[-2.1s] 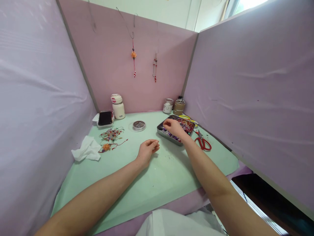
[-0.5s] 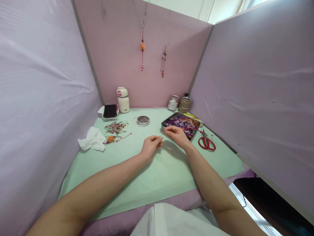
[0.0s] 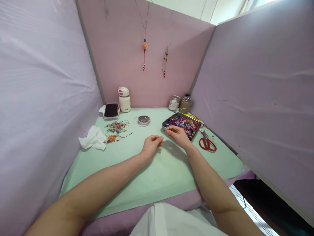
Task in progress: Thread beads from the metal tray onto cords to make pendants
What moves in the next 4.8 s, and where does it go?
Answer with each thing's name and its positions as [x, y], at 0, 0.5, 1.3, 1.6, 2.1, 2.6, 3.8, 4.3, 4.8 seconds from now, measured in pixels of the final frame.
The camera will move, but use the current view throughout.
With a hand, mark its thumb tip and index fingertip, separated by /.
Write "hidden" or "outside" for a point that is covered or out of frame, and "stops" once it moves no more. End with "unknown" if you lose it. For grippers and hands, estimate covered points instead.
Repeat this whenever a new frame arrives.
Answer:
left hand: [164, 137]/[163, 139] [164, 137]/[163, 139] [165, 138]/[164, 140] [165, 137]/[163, 138] [162, 135]/[162, 136] [158, 133]/[158, 134] [159, 135]/[160, 136] stops
right hand: [167, 131]/[166, 131] [166, 132]/[166, 132] [164, 135]/[164, 136] [167, 130]/[164, 131] [164, 134]/[163, 133] [164, 132]/[163, 131] [163, 133]/[161, 135] [162, 134]/[161, 136] [162, 135]/[162, 132]

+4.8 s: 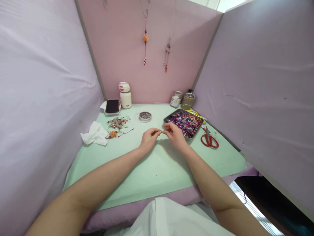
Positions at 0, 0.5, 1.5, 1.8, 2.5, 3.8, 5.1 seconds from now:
left hand: [162, 131]/[162, 132] [162, 133]/[163, 133] [155, 124]/[156, 126] [156, 123]/[154, 125] [161, 126]/[158, 126] [164, 133]/[163, 133] [163, 133]/[162, 134]
right hand: [163, 131]/[163, 128] [162, 132]/[164, 133] [166, 127]/[167, 129] [167, 128]/[170, 129] [164, 130]/[165, 126] [163, 135]/[166, 128] [162, 135]/[165, 130]

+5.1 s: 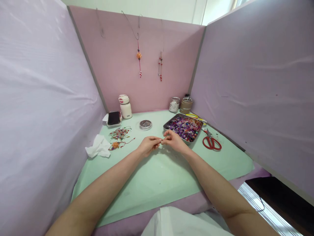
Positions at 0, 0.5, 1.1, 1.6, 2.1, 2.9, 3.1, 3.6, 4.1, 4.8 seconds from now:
left hand: [163, 139]/[162, 141] [162, 137]/[161, 138] [162, 137]/[162, 138] [161, 133]/[161, 134] [156, 127]/[155, 128] [153, 126]/[152, 127] [154, 126]/[152, 127] [163, 135]/[162, 136] [165, 135]/[164, 135] [163, 134]/[161, 133]
right hand: [163, 142]/[165, 137] [161, 140]/[163, 138] [162, 139]/[164, 142] [162, 143]/[160, 144] [159, 146]/[159, 146] [159, 147]/[159, 145] [159, 144]/[159, 142] [163, 138]/[162, 140] [163, 137]/[163, 140] [162, 137]/[159, 135]

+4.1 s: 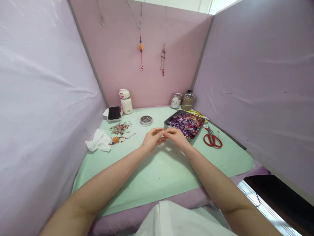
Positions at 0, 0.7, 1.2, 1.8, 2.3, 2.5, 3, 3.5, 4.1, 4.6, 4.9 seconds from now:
left hand: [165, 131]/[164, 130] [163, 129]/[162, 129] [157, 126]/[156, 125] [158, 126]/[156, 125] [165, 133]/[164, 133] [167, 135]/[166, 136] [166, 134]/[165, 135] [164, 133]/[163, 134] [163, 132]/[162, 134] [163, 132]/[163, 134] [166, 133]/[166, 134]
right hand: [163, 133]/[163, 136] [163, 133]/[159, 130] [160, 137]/[157, 135] [158, 140]/[157, 136] [164, 131]/[161, 130] [165, 132]/[163, 131] [165, 132]/[164, 133] [180, 117]/[179, 118] [173, 125]/[172, 126] [174, 122]/[172, 121] [167, 127]/[167, 125]

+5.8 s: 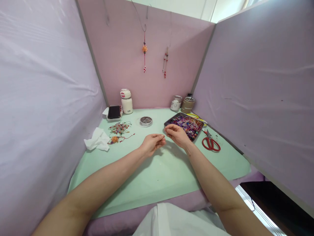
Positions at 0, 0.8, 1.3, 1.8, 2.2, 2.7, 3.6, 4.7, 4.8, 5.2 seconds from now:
right hand: [166, 130]/[167, 129] [166, 131]/[165, 130] [166, 131]/[165, 131] [165, 133]/[164, 132] [165, 134]/[164, 133] [175, 123]/[174, 123] [176, 129]/[175, 129] [169, 129]/[170, 127] stops

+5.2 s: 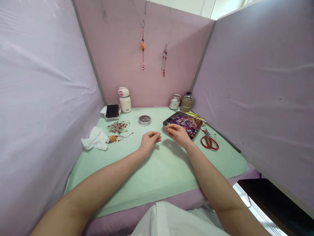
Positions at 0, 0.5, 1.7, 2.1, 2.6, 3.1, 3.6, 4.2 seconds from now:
small bead: [166, 128] [165, 128] [165, 129] [165, 128] [165, 129] [165, 129] [163, 131] [161, 133]
right hand: [167, 129]/[167, 127] [166, 130]/[165, 129] [166, 130]/[165, 129] [167, 129]/[166, 128] [166, 130]/[165, 129] [166, 130]/[165, 129] [165, 132]/[164, 130] [163, 133]/[161, 132]

